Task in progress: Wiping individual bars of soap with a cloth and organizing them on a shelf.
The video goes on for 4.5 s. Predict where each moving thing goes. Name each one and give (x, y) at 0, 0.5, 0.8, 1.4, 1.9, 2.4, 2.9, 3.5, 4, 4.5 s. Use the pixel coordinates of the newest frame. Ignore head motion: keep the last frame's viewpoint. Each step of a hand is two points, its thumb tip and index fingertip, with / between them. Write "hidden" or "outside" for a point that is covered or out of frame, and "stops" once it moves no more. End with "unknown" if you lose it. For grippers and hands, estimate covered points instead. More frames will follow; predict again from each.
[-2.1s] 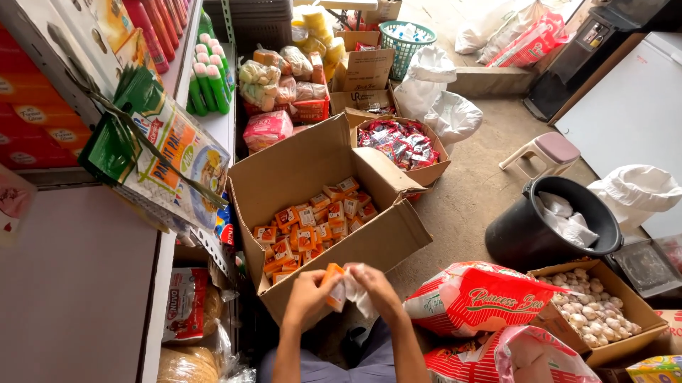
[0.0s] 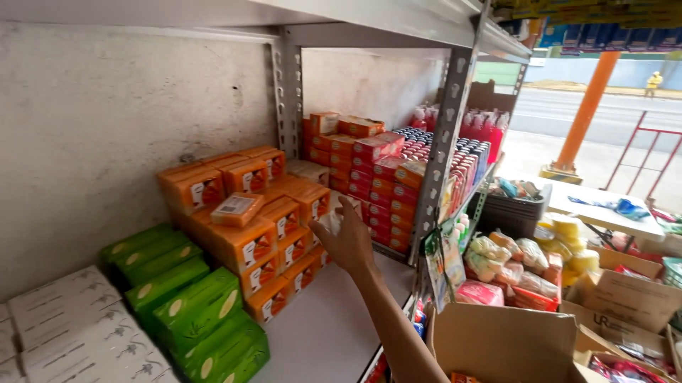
white wiping cloth: (331, 220) (369, 239) (434, 351) outside outside (491, 358) (498, 370) outside outside outside
orange boxed soap bar: hidden (354, 222) (420, 335) outside outside hidden hidden hidden outside outside
right hand: (308, 226)/(342, 200) (343, 248)/(366, 212) unknown

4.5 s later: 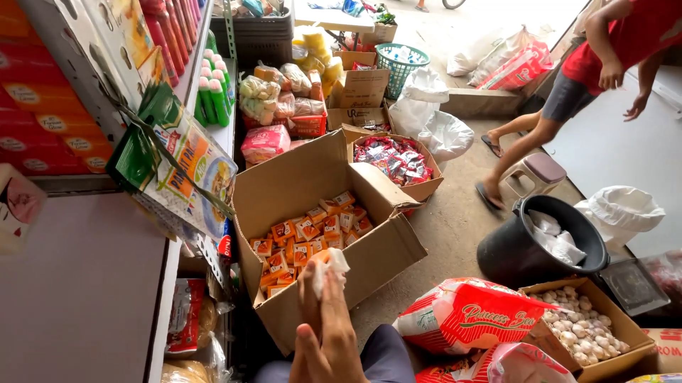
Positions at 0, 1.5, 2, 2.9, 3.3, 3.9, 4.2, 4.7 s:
white wiping cloth: (329, 270) (345, 268) (343, 266) (365, 277) (365, 280) (339, 265) (337, 254) (331, 274)
orange boxed soap bar: (321, 264) (343, 294) (347, 300) (356, 282) (357, 283) (330, 287) (330, 278) (313, 283)
left hand: (324, 293)/(320, 274) (342, 275)/(345, 301) (348, 281)/(354, 299) (350, 272)/(356, 272) (347, 272)/(352, 281) (325, 269)/(329, 251) (330, 277)/(344, 250) (305, 270)/(323, 241)
right hand: (305, 328)/(326, 278) (351, 287)/(343, 269) (353, 294)/(347, 278) (380, 284)/(367, 276) (380, 286)/(369, 272) (345, 305)/(337, 279) (344, 319)/(331, 266) (317, 347)/(317, 288)

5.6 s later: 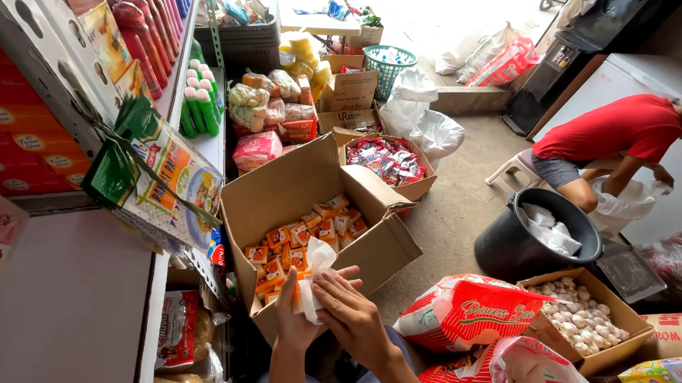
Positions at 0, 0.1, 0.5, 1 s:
white wiping cloth: (317, 273) (316, 273) (323, 287) (331, 298)
orange boxed soap bar: (302, 292) (303, 292) (310, 299) (316, 302)
left hand: (291, 273)/(339, 262) (299, 275)/(341, 261) (305, 277)/(336, 255) (313, 283)/(331, 255)
right hand: (316, 316)/(312, 287) (320, 318)/(316, 281) (325, 325)/(323, 275) (337, 326)/(327, 278)

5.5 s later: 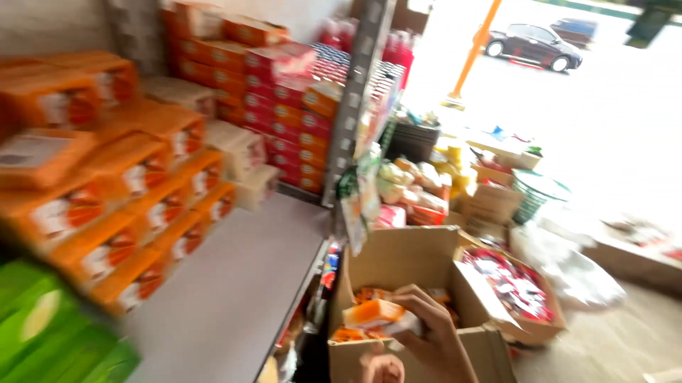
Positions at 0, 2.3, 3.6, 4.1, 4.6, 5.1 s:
white wiping cloth: (405, 323) (436, 300) (451, 322) (448, 320) (454, 319) (445, 313)
orange boxed soap bar: hidden (436, 318) (423, 344) (425, 328) (424, 332) (438, 335)
right hand: (386, 335)/(387, 307) (411, 341)/(417, 309) (413, 357)/(435, 326) (413, 358)/(429, 324) (414, 354)/(436, 323) (412, 359)/(428, 322)

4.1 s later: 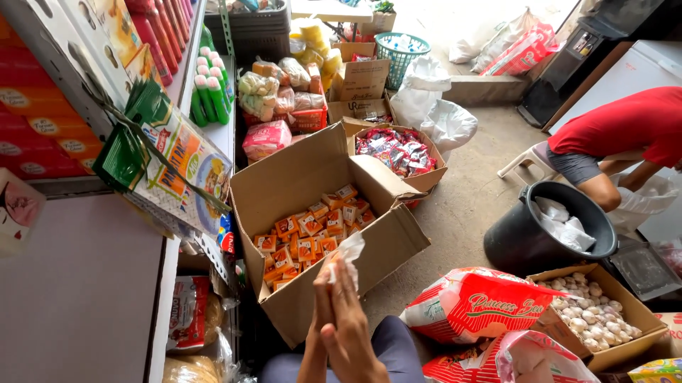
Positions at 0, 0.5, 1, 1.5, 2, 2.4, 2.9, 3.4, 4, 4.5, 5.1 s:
white wiping cloth: (348, 255) (354, 248) (344, 247) (349, 246) (356, 252) (360, 249) (359, 257) (362, 284) (350, 262) (346, 245) (344, 250)
orange boxed soap bar: (332, 267) (334, 269) (348, 262) (346, 266) (344, 270) (342, 274) (357, 280) (343, 265) (336, 257) (336, 258) (340, 267)
left hand: (331, 279)/(345, 270) (339, 285)/(338, 262) (329, 265)/(354, 263) (331, 272)/(349, 269) (333, 268)/(351, 281) (335, 267)/(350, 262) (370, 267)/(373, 283) (328, 253)/(332, 273) (346, 266)/(342, 238) (345, 265)/(347, 238) (351, 269)/(343, 239)
right hand: (329, 321)/(333, 266) (329, 311)/(340, 259) (328, 319)/(332, 263) (329, 308)/(336, 259) (350, 321)/(342, 266) (343, 309)/(347, 259) (377, 279)/(372, 256) (373, 284)/(368, 264) (375, 310)/(348, 267) (362, 286)/(353, 251) (364, 288)/(353, 243)

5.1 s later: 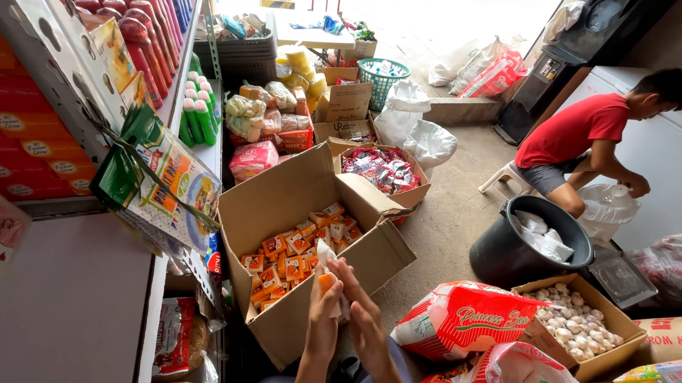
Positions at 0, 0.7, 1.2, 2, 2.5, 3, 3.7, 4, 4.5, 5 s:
white wiping cloth: (330, 268) (326, 265) (324, 264) (323, 283) (324, 299) (331, 303) (327, 299) (338, 282) (339, 284) (343, 287)
orange boxed soap bar: (327, 285) (327, 284) (330, 292) (340, 304) (349, 313) (352, 320) (310, 306) (323, 295) (323, 301) (327, 291)
left hand: (339, 287)/(330, 257) (322, 286)/(329, 255) (327, 284)/(335, 264) (358, 301)/(331, 262) (366, 318)/(339, 261) (372, 332)/(334, 257) (288, 290)/(313, 283) (322, 285)/(330, 279) (309, 286)/(329, 281) (327, 289)/(347, 275)
right hand: (351, 306)/(339, 261) (358, 339)/(337, 269) (359, 320)/(330, 269) (377, 298)/(333, 290) (395, 299)/(338, 306) (403, 314)/(341, 306) (329, 331)/(330, 313) (338, 324)/(343, 298) (346, 320)/(346, 295) (350, 331)/(349, 299)

